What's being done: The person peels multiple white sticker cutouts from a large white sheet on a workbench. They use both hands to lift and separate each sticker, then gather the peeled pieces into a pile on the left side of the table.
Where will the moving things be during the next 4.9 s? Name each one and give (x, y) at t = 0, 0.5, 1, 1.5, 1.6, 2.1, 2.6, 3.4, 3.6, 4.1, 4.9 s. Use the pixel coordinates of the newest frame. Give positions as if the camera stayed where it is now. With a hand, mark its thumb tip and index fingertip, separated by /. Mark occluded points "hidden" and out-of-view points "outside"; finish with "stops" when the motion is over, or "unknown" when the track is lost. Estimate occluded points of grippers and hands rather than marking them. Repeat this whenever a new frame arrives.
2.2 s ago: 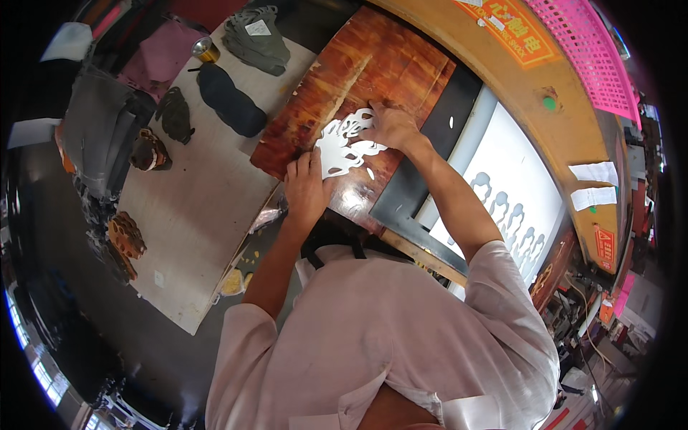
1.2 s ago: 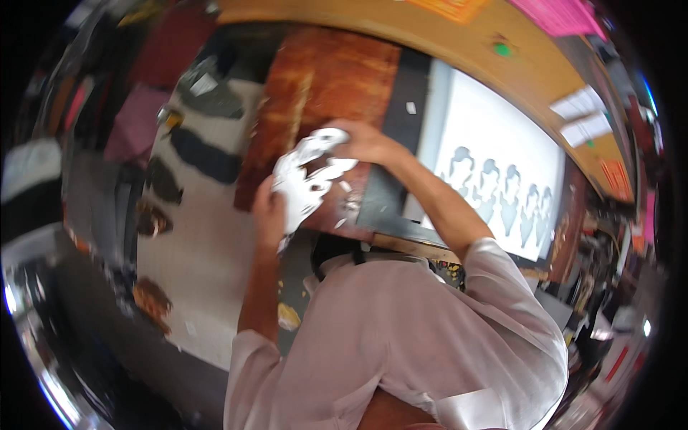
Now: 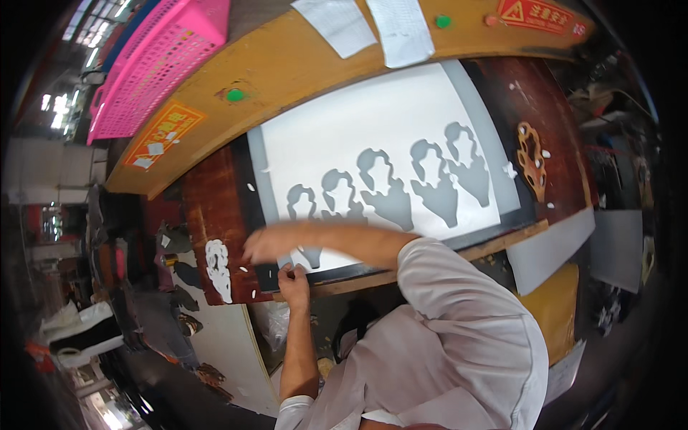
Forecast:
large white sheet with cutout holes: (371, 161) (371, 169) (380, 202) (376, 187) (377, 188) (378, 188) (378, 183) (379, 180) (378, 182) stops
left hand: (296, 266)/(291, 265) (298, 258)/(299, 262) (302, 303)/(306, 303) (297, 271)/(296, 270) (298, 271)/(297, 272) (281, 259)/(281, 266) (277, 261)/(275, 262) stops
right hand: (258, 262)/(249, 260) (490, 206)/(503, 193) (514, 252)/(514, 262) (497, 207)/(500, 206) (497, 208)/(502, 202) (473, 212)/(476, 195) stops

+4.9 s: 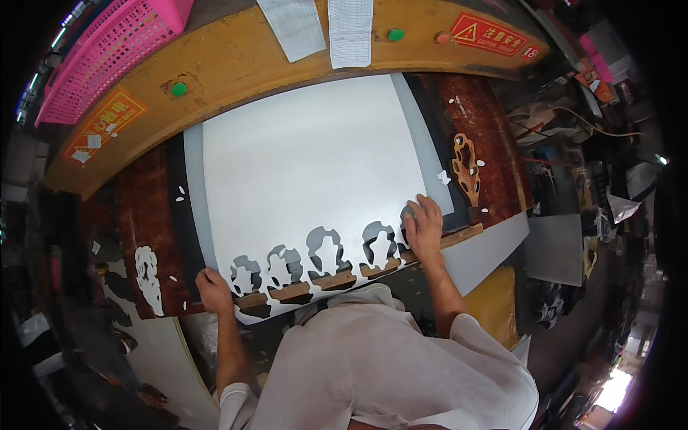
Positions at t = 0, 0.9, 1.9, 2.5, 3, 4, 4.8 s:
right hand: (409, 215)/(411, 202) outside outside outside outside outside outside

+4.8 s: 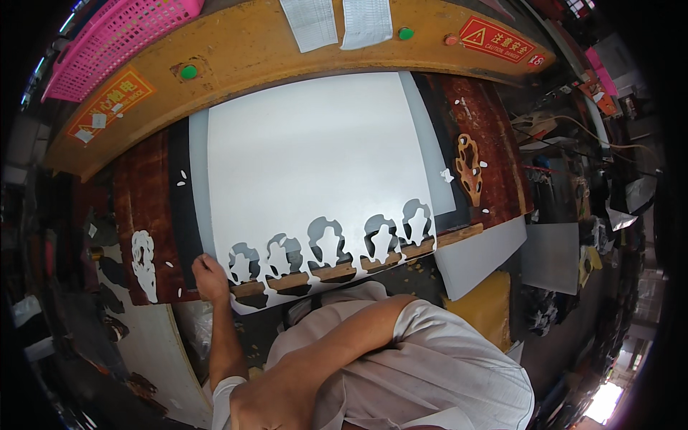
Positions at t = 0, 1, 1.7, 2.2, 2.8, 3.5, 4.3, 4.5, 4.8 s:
stack of uncut white sheets: (478, 254) (478, 254) (478, 254) (478, 254) (484, 237) (492, 247) (494, 231) (494, 233) (494, 238)
left hand: (205, 255)/(204, 257) (203, 249)/(202, 247) (195, 238)/(193, 239) (224, 265)/(217, 266) (454, 258)/(448, 263) (493, 270)/(490, 264) (499, 252)/(495, 247) (496, 254)/(493, 249) (491, 260)/(488, 255)
right hand: outside (342, 257)/(340, 247) (369, 297)/(368, 287) (449, 310)/(444, 309) (452, 288)/(446, 291) (489, 277)/(486, 272) (494, 254)/(492, 254) (488, 258)/(486, 256) (472, 273)/(471, 273)

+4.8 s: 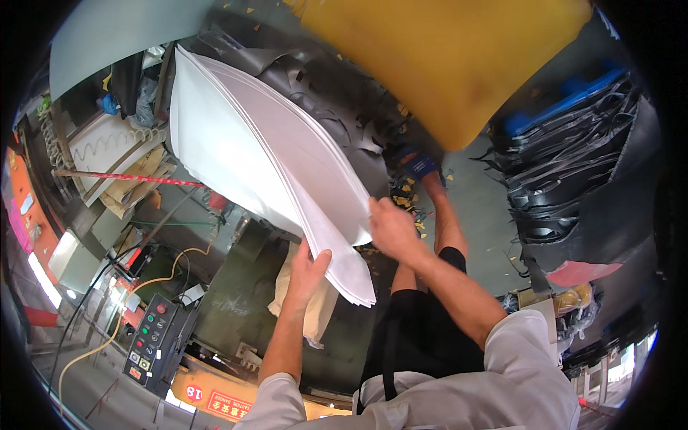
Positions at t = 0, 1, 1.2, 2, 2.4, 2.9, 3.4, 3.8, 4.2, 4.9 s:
brown cutting die with holes: (309, 395) (309, 395) (309, 395) (309, 395) (309, 395) (309, 395) (309, 395) (343, 413) (390, 404) (395, 402)
stack of uncut white sheets: (274, 167) (384, 394) stops
left hand: (327, 253)/(320, 231) (426, 330)/(433, 328) (431, 348)/(438, 343) (449, 398)/(447, 398) (426, 396)/(429, 392) (431, 394)/(438, 392) (432, 394)/(438, 394) (424, 401)/(429, 400) (408, 400)/(404, 401) (409, 399)/(404, 400)
right hand: (374, 221)/(374, 206) (475, 218)/(478, 215) (461, 232)/(466, 234) (402, 411)/(401, 406) (336, 386)/(328, 377) (334, 386)/(331, 381) (310, 370)/(287, 364) (349, 413)/(340, 406) (400, 403)/(391, 400) (406, 401)/(396, 400)

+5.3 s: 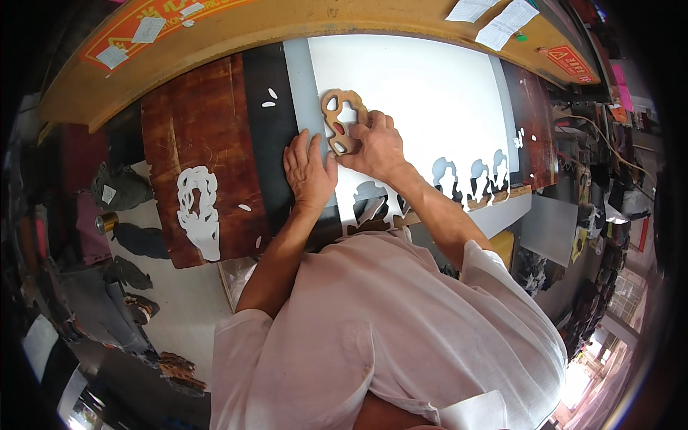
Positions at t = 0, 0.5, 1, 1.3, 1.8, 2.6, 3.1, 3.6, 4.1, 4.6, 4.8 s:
brown cutting die with holes: (348, 129) (350, 122) (353, 110) (362, 118) (362, 118) hidden hidden (356, 139) (407, 184) (405, 189) (402, 182)
red-brown sliding press board with mat: (400, 129) (400, 129) (405, 129) (409, 130) (405, 131) (393, 120) (380, 118) (402, 146) (402, 146) (405, 167) (400, 170)
left hand: (330, 155)/(317, 135) (323, 170)/(311, 148) (310, 199)/(305, 211) (310, 197)/(306, 209) (319, 198)/(314, 208) (299, 140)/(293, 148) (296, 138)/(290, 143) (342, 192)/(348, 199) (370, 244)/(364, 253) (329, 277)/(328, 283) (326, 264)/(324, 273)
right hand: (343, 157)/(357, 134) (342, 151)/(356, 124) (348, 127)/(361, 106) (355, 28)/(353, 40) (436, 139)/(427, 141) (419, 135)/(416, 131) (411, 134)/(414, 134) (366, 189)/(369, 150) (421, 207)/(411, 178) (403, 228)/(406, 209) (403, 219)/(403, 203)

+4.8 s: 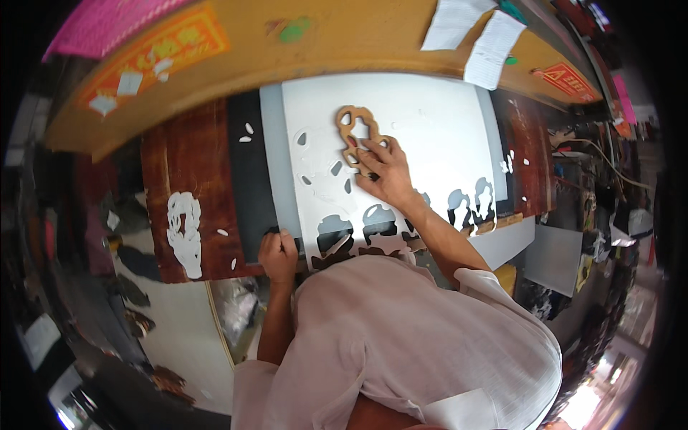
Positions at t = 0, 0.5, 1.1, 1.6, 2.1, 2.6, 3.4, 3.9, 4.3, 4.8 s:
brown cutting die with holes: (363, 144) hidden hidden (380, 212) (390, 262) (411, 279) (459, 264) (468, 267) (437, 273) (422, 270)
red-brown sliding press board with mat: (378, 163) (378, 179) (378, 210) (397, 237) (412, 303) (412, 303) (412, 303) (412, 303) (412, 303) (405, 295)
left hand: (284, 233)/(283, 246) (290, 242)/(287, 248) (287, 248)/(285, 254) (295, 288)/(296, 284) (383, 303)/(379, 309) (384, 305)/(383, 314) (422, 283)/(415, 266) (440, 267)/(436, 252) (401, 346)/(405, 338) (332, 362)/(328, 358)
right hand: (365, 177)/(361, 156) (525, 186)/(517, 188) (443, 217)/(446, 217) (449, 255)/(451, 249) (405, 296)/(402, 277) (428, 308)/(426, 298) (481, 280)/(469, 266) (483, 281)/(469, 269) (440, 306)/(443, 286) (426, 303)/(435, 285)

